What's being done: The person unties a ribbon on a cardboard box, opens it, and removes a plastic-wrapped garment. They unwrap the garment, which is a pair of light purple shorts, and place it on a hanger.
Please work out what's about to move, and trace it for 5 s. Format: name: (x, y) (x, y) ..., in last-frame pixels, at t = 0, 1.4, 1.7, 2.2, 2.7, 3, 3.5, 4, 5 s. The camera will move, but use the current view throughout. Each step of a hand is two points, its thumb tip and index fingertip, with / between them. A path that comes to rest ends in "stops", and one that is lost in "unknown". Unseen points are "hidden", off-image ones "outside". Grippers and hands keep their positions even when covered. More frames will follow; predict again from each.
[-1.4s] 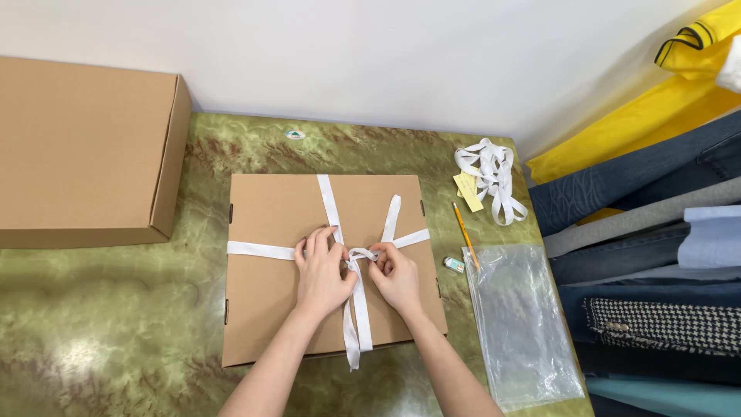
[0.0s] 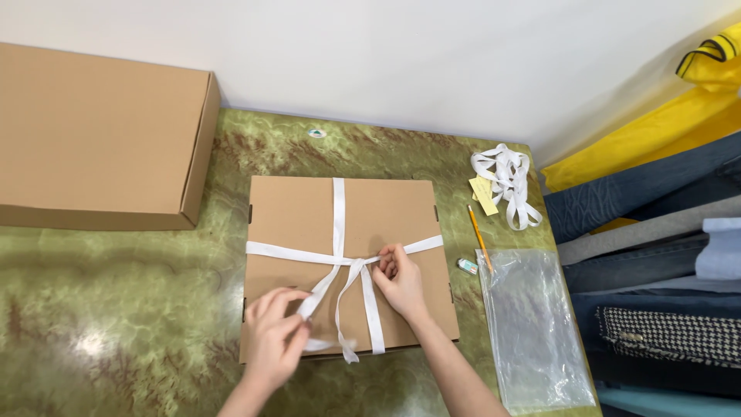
white ribbon: (351, 262) (354, 256) (345, 256) (345, 255) (329, 213) (355, 155) (387, 126) (452, 97) (499, 116)
left hand: (307, 322)/(315, 310) (323, 93)/(338, 83) (341, 226)/(330, 222) (335, 264)/(323, 262) (279, 228)/(278, 245) (314, 154)/(318, 179) (284, 162)/(285, 195) (385, 184)/(393, 173) (529, 226)/(532, 207)
right hand: (378, 270)/(381, 260) (433, 337)/(424, 350) (412, 354)/(429, 370) (353, 282)/(348, 252) (378, 212)/(378, 220) (395, 166)/(392, 187) (489, 105)/(476, 127) (534, 42)/(510, 94) (564, 15)/(562, 86)

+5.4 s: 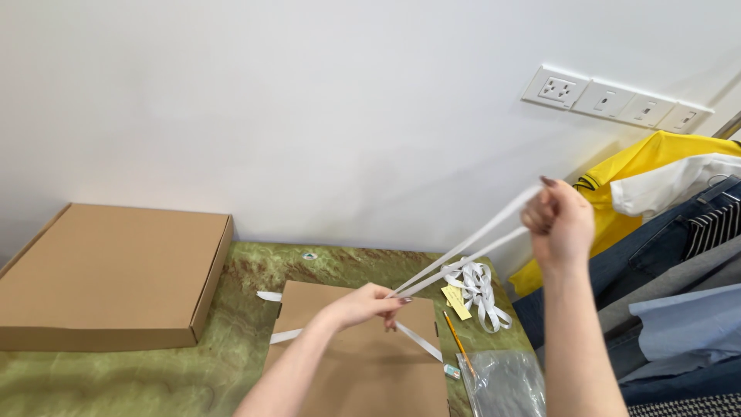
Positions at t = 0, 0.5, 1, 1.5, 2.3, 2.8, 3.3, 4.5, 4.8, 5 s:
white ribbon: (457, 255) (472, 287) (430, 264) (393, 305) (504, 287) (559, 305) (489, 309) (530, 313) (480, 336) (461, 346)
left hand: (408, 304)/(396, 320) (383, 308)/(366, 330) (420, 241)/(406, 264) (476, 237)/(460, 260) (448, 340)/(445, 348) (439, 288)/(419, 293) (475, 274)/(474, 292) (444, 312)/(445, 323) (468, 309)/(475, 323) (462, 314)/(467, 327)
right hand: (547, 183)/(546, 205) (605, 245)/(606, 260) (484, 322)/(495, 311) (401, 275)/(412, 261) (564, 203)/(553, 260) (653, 262)/(631, 307) (439, 329)/(440, 293) (482, 319)/(480, 290) (426, 360)/(450, 340) (425, 347)/(432, 332)

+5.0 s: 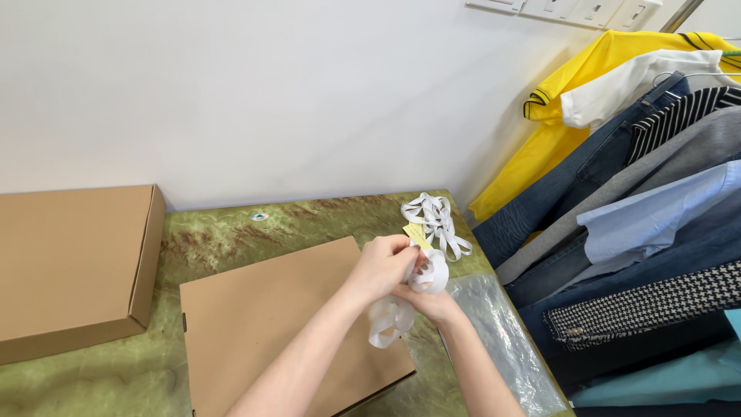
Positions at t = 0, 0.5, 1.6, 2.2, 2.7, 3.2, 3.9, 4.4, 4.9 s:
brown cardboard mailer box: (292, 334) (292, 334) (292, 334) (304, 304) (288, 339) (301, 306) (182, 223) (210, 267) (253, 270)
white ribbon: (417, 284) (446, 279) (438, 210) (438, 221) stops
left hand: (414, 253)/(421, 264) (374, 277)/(375, 281) (355, 282)/(342, 257) (304, 291)/(282, 271) outside/(201, 415) (230, 377)/(230, 369) (204, 264)/(202, 237) (170, 290)/(138, 270) (179, 299)/(179, 292)
right hand: (381, 290)/(389, 274) (449, 307)/(464, 315) (439, 223)/(449, 217) (415, 271)/(420, 254) (391, 340)/(391, 342) (426, 315)/(420, 306) (260, 292)/(283, 226) (341, 281)/(364, 277) (367, 294)/(378, 298)

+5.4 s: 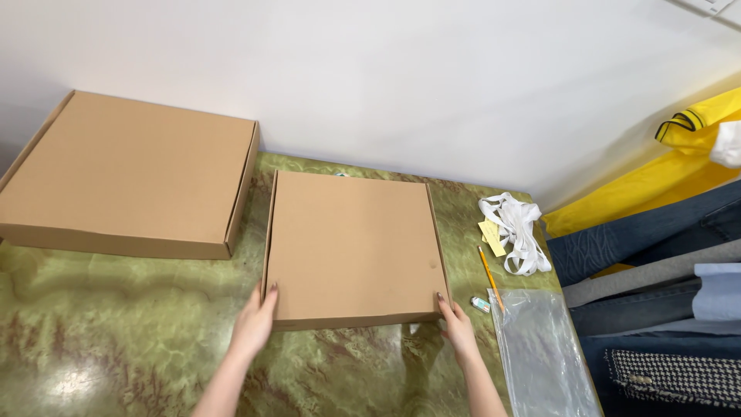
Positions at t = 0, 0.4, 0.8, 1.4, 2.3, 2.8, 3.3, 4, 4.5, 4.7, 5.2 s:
brown cardboard mailer box: (354, 249) (354, 251) (353, 256) (351, 268) (342, 244) (336, 193) (338, 191) stops
plastic-wrapped light purple shorts: hidden hidden hidden hidden (342, 282) (342, 282) (342, 282) (338, 279) (340, 279) (341, 277) (347, 259)
left hand: (277, 285)/(259, 279) (267, 302)/(257, 301) (266, 302)/(252, 302) (266, 319)/(246, 354) (311, 315)/(300, 293) (307, 311)/(306, 291) (301, 301)/(295, 275) (302, 271)/(267, 266) (305, 266)/(274, 260) (309, 262)/(276, 254) (315, 245)/(284, 228)
right hand: (440, 297)/(442, 298) (436, 305)/(437, 305) (434, 308)/(437, 309) (446, 330)/(455, 318) (541, 147)/(585, 138) (438, 79)/(494, 51) (405, 197)/(413, 175) (370, 288)/(389, 245) (366, 289)/(382, 261) (365, 287)/(381, 255) (379, 270)/(384, 250)

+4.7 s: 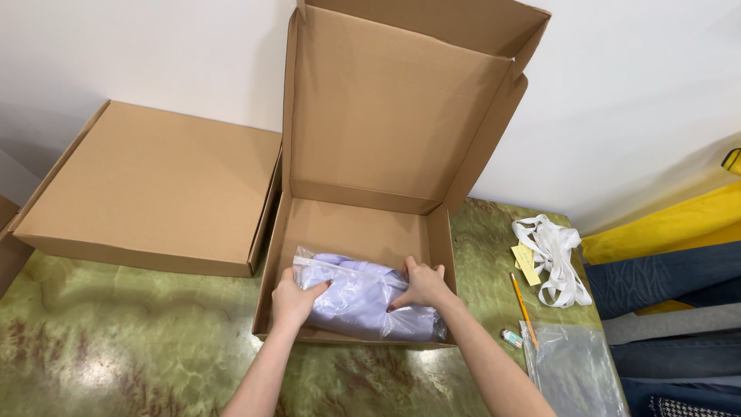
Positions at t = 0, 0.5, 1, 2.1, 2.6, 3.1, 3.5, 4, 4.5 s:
brown cardboard mailer box: (365, 206) (365, 206) (365, 206) (365, 206) (365, 206) (370, 194) (370, 197) (381, 267) (371, 285)
plastic-wrapped light purple shorts: (364, 299) (371, 282) (311, 332) (132, 354) (116, 351) stops
left hand: (331, 284)/(297, 271) (340, 271)/(308, 250) (211, 298)/(163, 279) (149, 377)/(124, 362) (277, 197)/(266, 178) (295, 135)/(283, 148) (287, 157)/(282, 166) (269, 296)/(230, 234) (236, 387)/(258, 330)
right hand: (388, 312)/(406, 278) (404, 295)/(410, 274) (341, 347)/(356, 324) (205, 342)/(206, 302) (475, 205)/(507, 185) (471, 165)/(469, 175) (470, 184)/(467, 200) (479, 276)/(476, 255) (497, 376)/(489, 329)

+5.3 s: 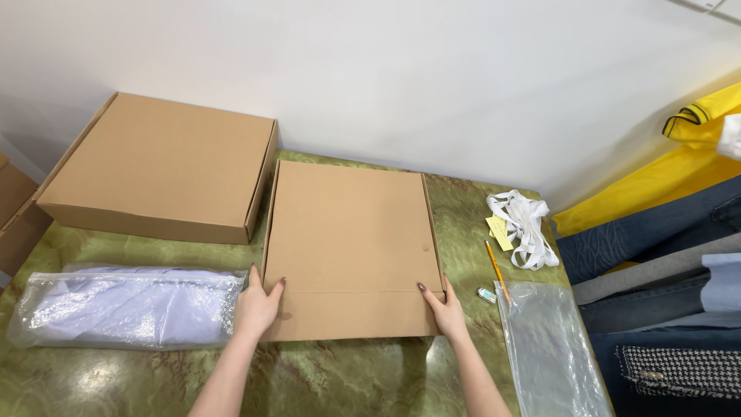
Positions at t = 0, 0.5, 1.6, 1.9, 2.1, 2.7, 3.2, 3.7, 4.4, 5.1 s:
brown cardboard mailer box: (351, 249) (367, 243) (407, 210) (406, 209) (408, 207) (401, 214) (381, 235) (374, 238) (378, 214) (222, 192)
left hand: (286, 280)/(255, 270) (282, 254)/(255, 244) (284, 179)/(283, 174) (284, 179)/(278, 147) (295, 176)/(281, 124) (284, 198)/(290, 177) (291, 270)/(265, 239) (318, 276)/(276, 242) (290, 223)/(274, 188) (86, 234)/(50, 220)
right hand: (418, 286)/(441, 274) (481, 269)/(473, 261) (536, 223)/(524, 234) (529, 223)/(528, 207) (532, 224)/(537, 188) (508, 241)/(520, 221) (466, 307)/(496, 281) (437, 297)/(469, 273) (477, 276)/(472, 267) (328, 227)/(341, 217)

